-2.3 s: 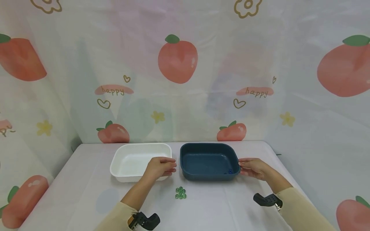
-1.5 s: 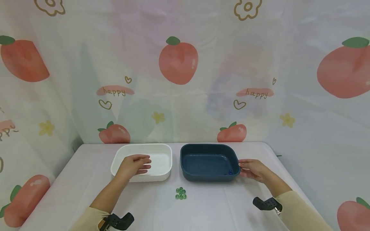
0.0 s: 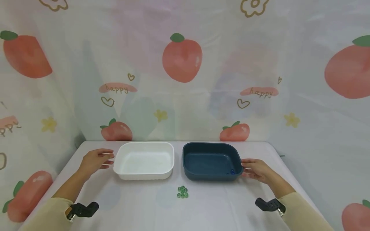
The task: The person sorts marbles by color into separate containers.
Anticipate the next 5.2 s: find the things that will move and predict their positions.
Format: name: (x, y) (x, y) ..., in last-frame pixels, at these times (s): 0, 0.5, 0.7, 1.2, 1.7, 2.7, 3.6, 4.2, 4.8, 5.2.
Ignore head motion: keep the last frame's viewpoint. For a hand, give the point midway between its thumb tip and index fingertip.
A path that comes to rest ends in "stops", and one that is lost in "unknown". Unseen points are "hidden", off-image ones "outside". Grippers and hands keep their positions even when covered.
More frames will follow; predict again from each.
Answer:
right hand: (248, 163) (248, 163) (248, 163) (247, 163) (246, 163) (237, 181) (213, 187) (200, 190) (194, 192) (192, 192)

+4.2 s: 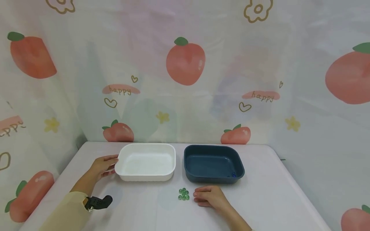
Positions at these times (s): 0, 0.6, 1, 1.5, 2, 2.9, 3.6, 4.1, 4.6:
green glass marble: (187, 198) (187, 198) (187, 197) (187, 198) (188, 197) (190, 196) (183, 188) (178, 179) (173, 171)
right hand: (201, 192) (196, 194) (194, 195) (194, 195) (195, 195) (196, 192) (190, 184) (185, 173) (181, 167)

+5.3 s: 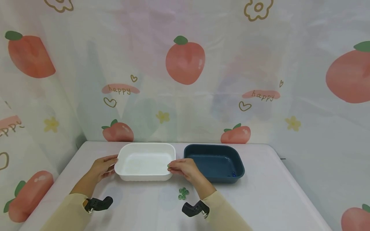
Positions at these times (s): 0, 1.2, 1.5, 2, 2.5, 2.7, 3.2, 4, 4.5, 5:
green glass marble: (169, 169) hidden hidden hidden hidden hidden hidden (123, 173) (123, 173) hidden
right hand: (176, 164) (177, 166) (181, 169) (189, 180) (197, 188) (196, 188) (195, 188) stops

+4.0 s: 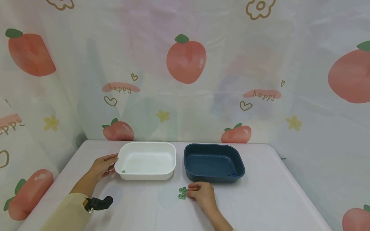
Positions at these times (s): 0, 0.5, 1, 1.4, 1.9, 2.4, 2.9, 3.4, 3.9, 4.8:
green glass marble: (187, 191) (187, 192) (187, 192) (189, 191) (188, 191) (185, 189) (180, 184) (175, 178) (172, 172) (167, 168)
right hand: (194, 190) (194, 190) (194, 190) (195, 190) (194, 190) (191, 186) (188, 181) (183, 176) (180, 171) (178, 167)

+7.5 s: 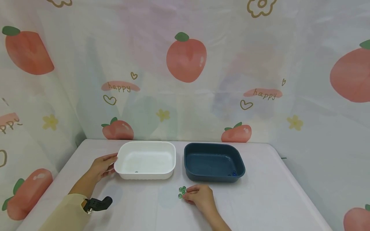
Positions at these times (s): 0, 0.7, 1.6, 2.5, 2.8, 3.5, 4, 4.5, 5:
green glass marble: (184, 196) (183, 196) (185, 195) (177, 181) (173, 174) (167, 161) (166, 163) (164, 164) hidden
right hand: (191, 194) (190, 195) (193, 193) (185, 177) (181, 171) (176, 159) (174, 161) stops

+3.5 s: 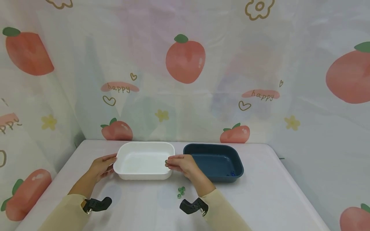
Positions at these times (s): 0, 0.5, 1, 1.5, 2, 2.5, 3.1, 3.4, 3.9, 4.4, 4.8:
right hand: (175, 159) (174, 161) (173, 161) (174, 163) (178, 169) (185, 176) (194, 183) (194, 184) (192, 184) stops

